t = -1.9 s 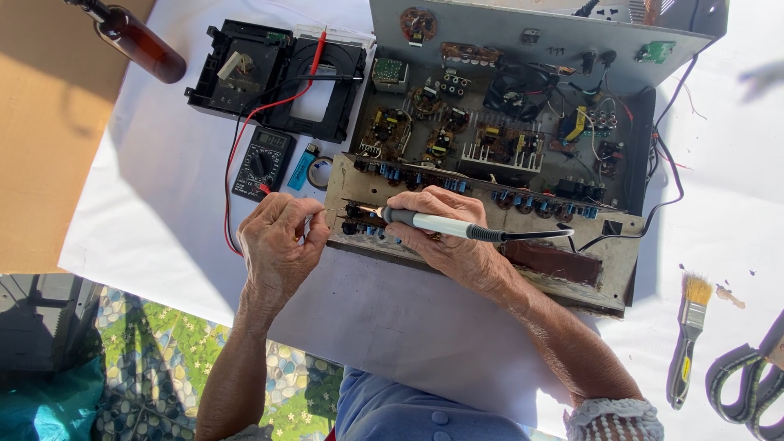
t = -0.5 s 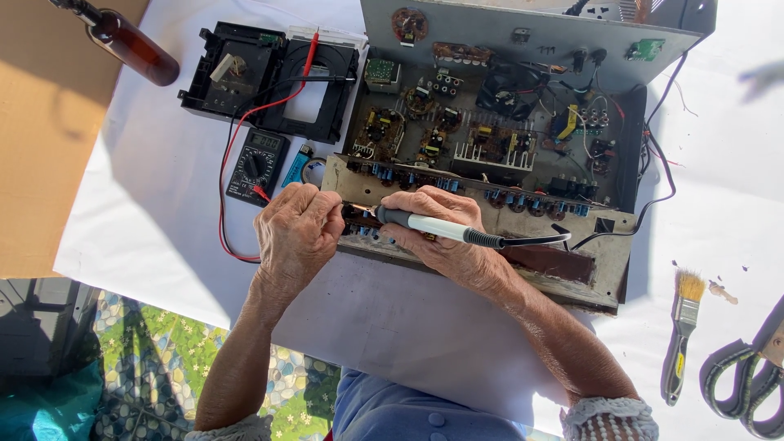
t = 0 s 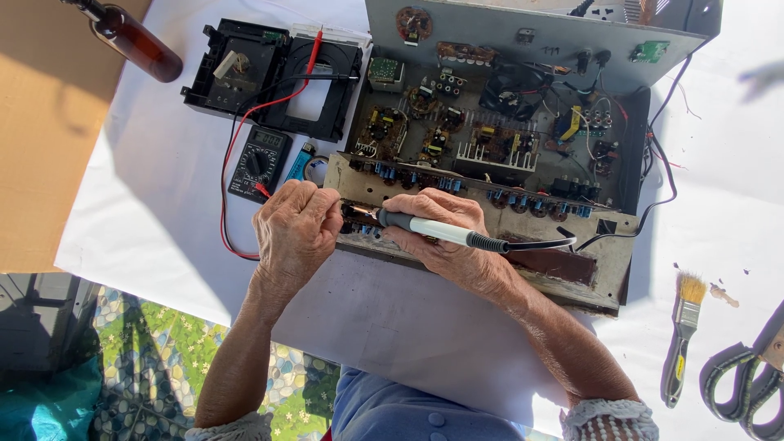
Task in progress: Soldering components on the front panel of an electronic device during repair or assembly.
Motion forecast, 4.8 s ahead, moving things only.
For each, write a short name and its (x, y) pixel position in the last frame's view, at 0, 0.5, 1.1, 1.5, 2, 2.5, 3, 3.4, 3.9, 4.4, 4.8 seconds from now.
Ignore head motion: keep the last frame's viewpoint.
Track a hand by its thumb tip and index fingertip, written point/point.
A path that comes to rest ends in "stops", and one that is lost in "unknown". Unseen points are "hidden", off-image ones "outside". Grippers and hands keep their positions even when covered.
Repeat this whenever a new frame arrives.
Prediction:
small coil of solder wire: hidden hidden hidden (307, 232) (323, 221) hidden hidden hidden hidden (321, 228) (322, 226)
left hand: (331, 197)/(335, 203) (331, 200)/(333, 209) (327, 206)/(331, 217) (315, 212)/(321, 218) (327, 203)/(333, 206) (331, 199)/(336, 205) (331, 199)/(335, 207) (330, 201)/(335, 207) (325, 203)/(334, 208) (331, 211)/(336, 215) (332, 208)/(337, 211)

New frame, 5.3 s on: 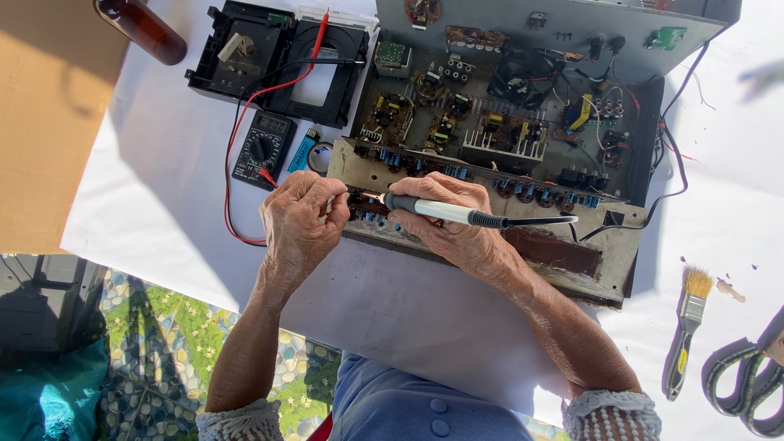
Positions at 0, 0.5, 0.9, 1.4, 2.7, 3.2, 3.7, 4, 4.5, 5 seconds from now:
white and grey soldering iron: (432, 208) (434, 208) (440, 208) (444, 207) (458, 217) (449, 213) (454, 214) (457, 222) (444, 239) (440, 242)
small coil of solder wire: (327, 207) (327, 205) (325, 210) (327, 222) (325, 218) (342, 228) (344, 228) (346, 246) stops
left hand: (337, 191)/(344, 192) (337, 188)/(345, 190) (335, 189)/(344, 192) (339, 204)/(344, 209) (340, 199)/(344, 200) (356, 205)/(361, 207) (358, 209)/(363, 213) (362, 223)/(366, 228) (360, 222)/(365, 223) (360, 224)/(358, 225)
right hand: (390, 210)/(392, 185) (391, 209)/(391, 184) (395, 209)/(397, 186) (401, 210)/(404, 194) (413, 221)/(416, 201) (416, 217)/(413, 200) (419, 218)/(416, 201) (419, 228)/(415, 214) (408, 237)/(409, 221) (407, 240)/(407, 227)

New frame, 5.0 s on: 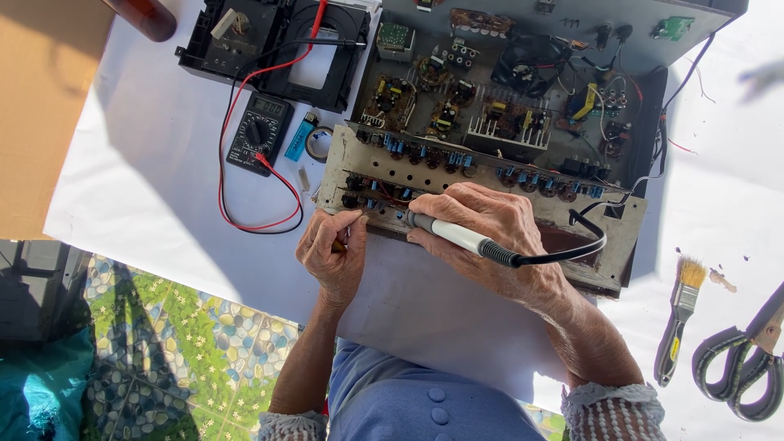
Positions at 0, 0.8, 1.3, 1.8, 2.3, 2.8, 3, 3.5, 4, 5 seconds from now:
white and grey soldering iron: (447, 230) (443, 231) (453, 234) (455, 233) (454, 233) (455, 230) (454, 226) (456, 221) (462, 222) (550, 293)
small coil of solder wire: (344, 239) (347, 247) (363, 249) (358, 244) (359, 242) (359, 240) (359, 239) (358, 241) (357, 238) (387, 248)
left hand: (360, 212)/(359, 213) (364, 223)/(363, 226) (378, 225)/(378, 231) (368, 216)/(371, 220) (365, 214)/(371, 217) (363, 214)/(371, 215) (363, 214)/(371, 217) (364, 215)/(371, 218) (366, 213)/(370, 218) (398, 226)/(401, 236)
right hand: (413, 228)/(414, 215) (413, 226)/(413, 212) (424, 229)/(421, 215) (424, 228)/(424, 213) (423, 228)/(424, 215) (426, 229)/(424, 212) (426, 225)/(424, 209) (432, 221)/(431, 207) (434, 221)/(437, 205) (496, 263)/(506, 247)

